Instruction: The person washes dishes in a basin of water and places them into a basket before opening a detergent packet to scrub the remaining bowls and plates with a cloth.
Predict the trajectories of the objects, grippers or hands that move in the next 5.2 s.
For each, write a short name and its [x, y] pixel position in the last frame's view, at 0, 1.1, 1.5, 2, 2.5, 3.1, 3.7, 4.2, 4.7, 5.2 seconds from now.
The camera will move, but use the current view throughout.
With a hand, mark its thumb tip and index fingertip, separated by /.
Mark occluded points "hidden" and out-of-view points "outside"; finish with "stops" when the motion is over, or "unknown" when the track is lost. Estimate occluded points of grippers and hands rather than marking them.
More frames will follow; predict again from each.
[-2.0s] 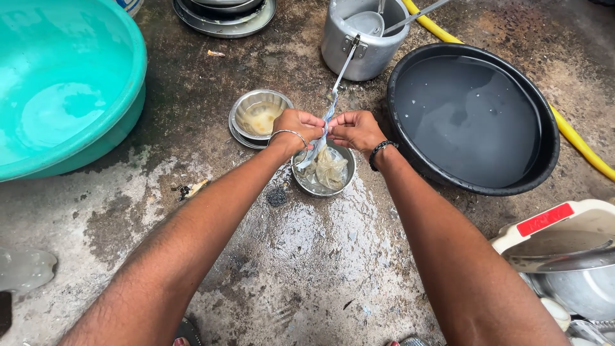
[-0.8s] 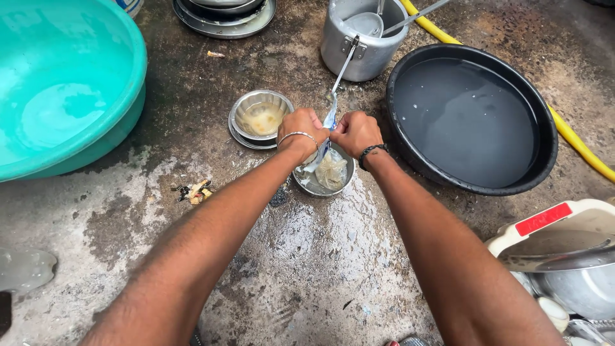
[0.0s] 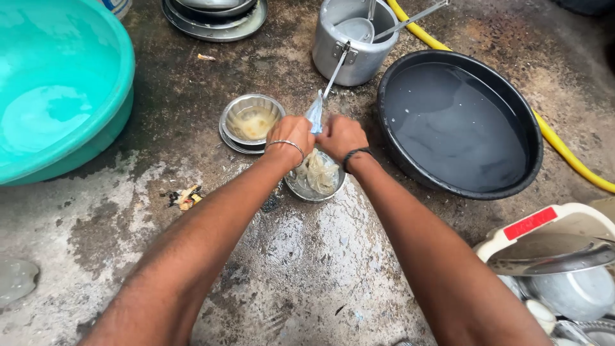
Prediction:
blue and white detergent packet: [315, 117] [327, 126] [323, 141] [322, 147] [336, 135] [410, 102] [434, 141] [450, 109] [352, 125] [320, 144]
left hand: [309, 136]/[308, 133] [316, 133]/[321, 122] [316, 146]/[308, 126] [306, 145]/[308, 125] [324, 140]/[313, 127] [397, 113]/[390, 106] [410, 137]/[413, 137] [424, 117]/[422, 112] [340, 120]/[336, 114] [316, 138]/[315, 136]
right hand: [321, 136]/[328, 132] [337, 137]/[339, 142] [335, 151]/[344, 156] [335, 148]/[339, 140] [351, 141]/[355, 135] [426, 117]/[423, 104] [441, 155]/[443, 147] [460, 107]/[465, 108] [369, 119]/[369, 115] [337, 143]/[328, 143]

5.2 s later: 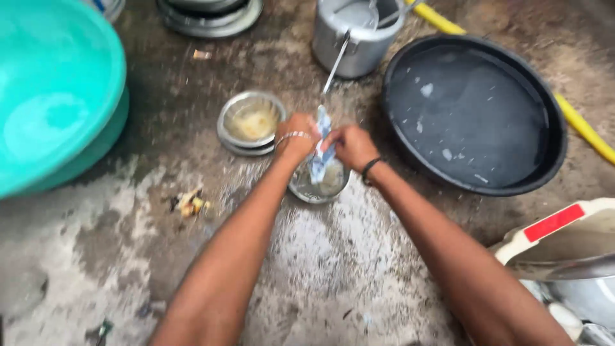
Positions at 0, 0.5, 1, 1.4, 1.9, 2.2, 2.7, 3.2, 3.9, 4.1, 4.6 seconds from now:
blue and white detergent packet: [321, 146] [323, 143] [317, 148] [315, 154] [312, 164] [296, 158] [303, 151] [336, 157] [289, 155] [288, 156] [293, 152]
left hand: [317, 140]/[316, 138] [301, 125]/[298, 128] [303, 138]/[328, 150] [297, 133]/[321, 146] [292, 140]/[320, 155] [282, 143]/[293, 145] [304, 144]/[287, 129] [338, 163]/[327, 149] [274, 137]/[293, 148] [271, 137]/[306, 152] [279, 133]/[305, 140]
right hand: [339, 145]/[329, 145] [330, 133]/[333, 132] [329, 136]/[328, 132] [301, 164]/[330, 166] [291, 149]/[317, 166] [338, 111]/[328, 135] [351, 124]/[341, 141] [366, 133]/[358, 145] [361, 127]/[353, 140] [340, 118]/[336, 128] [305, 158]/[307, 155]

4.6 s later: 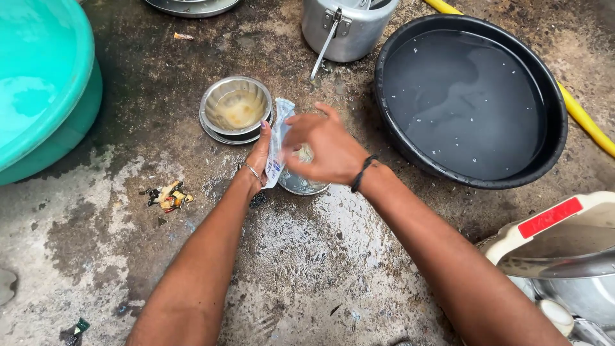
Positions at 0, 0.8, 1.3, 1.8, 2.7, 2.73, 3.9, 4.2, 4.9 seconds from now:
blue and white detergent packet: [278, 142] [295, 140] [284, 146] [261, 164] [281, 168] [281, 168] [284, 162] [269, 162] [287, 144]
small straight-sided steel pot: [304, 168] [304, 168] [304, 168] [302, 165] [297, 95] [295, 93] [291, 84] [315, 127] [297, 175]
left hand: [262, 122]/[292, 129] [277, 121]/[286, 121] [259, 117]/[271, 122] [237, 143]/[250, 141] [255, 152]/[272, 153] [255, 152]/[272, 153] [260, 143]/[277, 144] [242, 142]/[263, 145] [257, 123]/[271, 120]
right hand: [287, 153]/[290, 148] [297, 189]/[310, 170] [324, 156]/[322, 142] [332, 179]/[334, 174] [365, 101]/[369, 67] [364, 100]/[368, 66] [357, 95]/[357, 56] [350, 141]/[354, 135] [284, 151]/[299, 141]

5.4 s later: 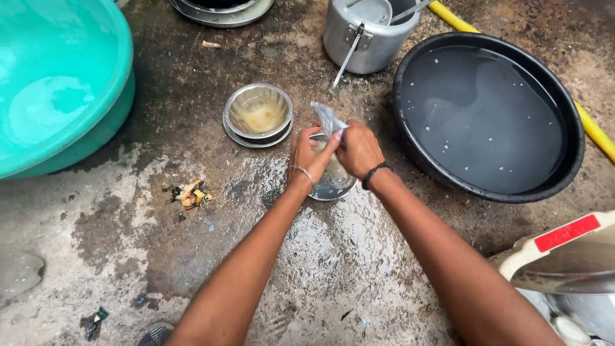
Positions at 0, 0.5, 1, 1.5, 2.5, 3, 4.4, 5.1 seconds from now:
blue and white detergent packet: [329, 122] [338, 136] [341, 151] [332, 140] [324, 146] [337, 161] [265, 164] [175, 194]
left hand: [335, 137]/[313, 126] [326, 140]/[325, 133] [315, 154]/[311, 153] [323, 155]/[323, 161] [307, 136]/[303, 140] [328, 147]/[325, 144] [257, 171]/[248, 168] [152, 197]/[130, 191]
right hand: [342, 142]/[348, 140] [335, 148]/[344, 154] [371, 158]/[371, 162] [322, 182]/[331, 160] [354, 163]/[353, 153] [358, 158]/[357, 151] [269, 140]/[270, 142] [198, 175]/[202, 150]

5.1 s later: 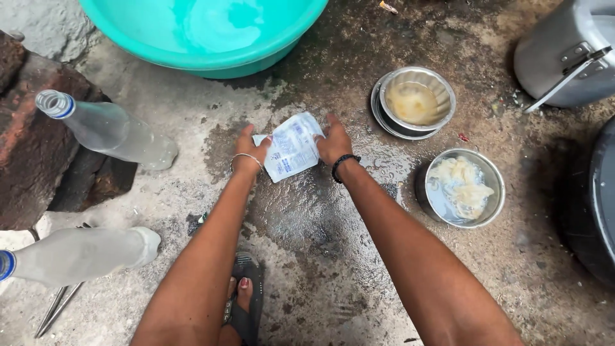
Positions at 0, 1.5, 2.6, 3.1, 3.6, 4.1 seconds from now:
small straight-sided steel pot: [462, 187] [462, 187] [462, 187] [462, 187] [452, 206] [469, 228]
off-white scrubbing cloth: [461, 185] [461, 185] [447, 174] [429, 190] [433, 198] [456, 224]
fluted steel bowl: [418, 98] [396, 86] [416, 91] [445, 141] [441, 140] [448, 152]
left hand: [269, 140]/[253, 126] [370, 100]/[360, 103] [393, 117]/[389, 110] [413, 158]/[411, 134] [413, 158]/[406, 115] [420, 158]/[427, 110]
right hand: [316, 137]/[329, 114] [418, 149]/[422, 136] [425, 208]/[442, 165] [418, 210]/[422, 178] [433, 204]/[441, 196] [465, 236]/[458, 222]

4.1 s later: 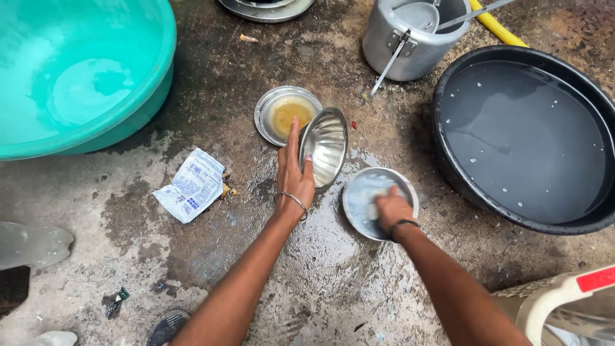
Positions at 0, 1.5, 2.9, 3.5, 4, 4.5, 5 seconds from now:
small straight-sided steel pot: [380, 203] [400, 202] stops
off-white scrubbing cloth: [377, 202] [318, 170] [313, 198] [313, 201] [310, 197] [305, 197] [310, 195]
fluted steel bowl: [324, 147] [333, 183] [323, 195] [322, 190] [316, 187] [317, 185] [320, 192]
left hand: [306, 159]/[292, 117] [308, 176]/[308, 170] [307, 166]/[315, 155] [313, 160]/[321, 149] [296, 162]/[308, 146] [302, 163]/[316, 150] [302, 166]/[314, 152]
right hand: [384, 209]/[376, 200] [323, 186]/[321, 183] [311, 233]/[308, 210] [326, 223]/[316, 205] [314, 215]/[307, 203] [298, 217]/[297, 200] [292, 219]/[297, 197]

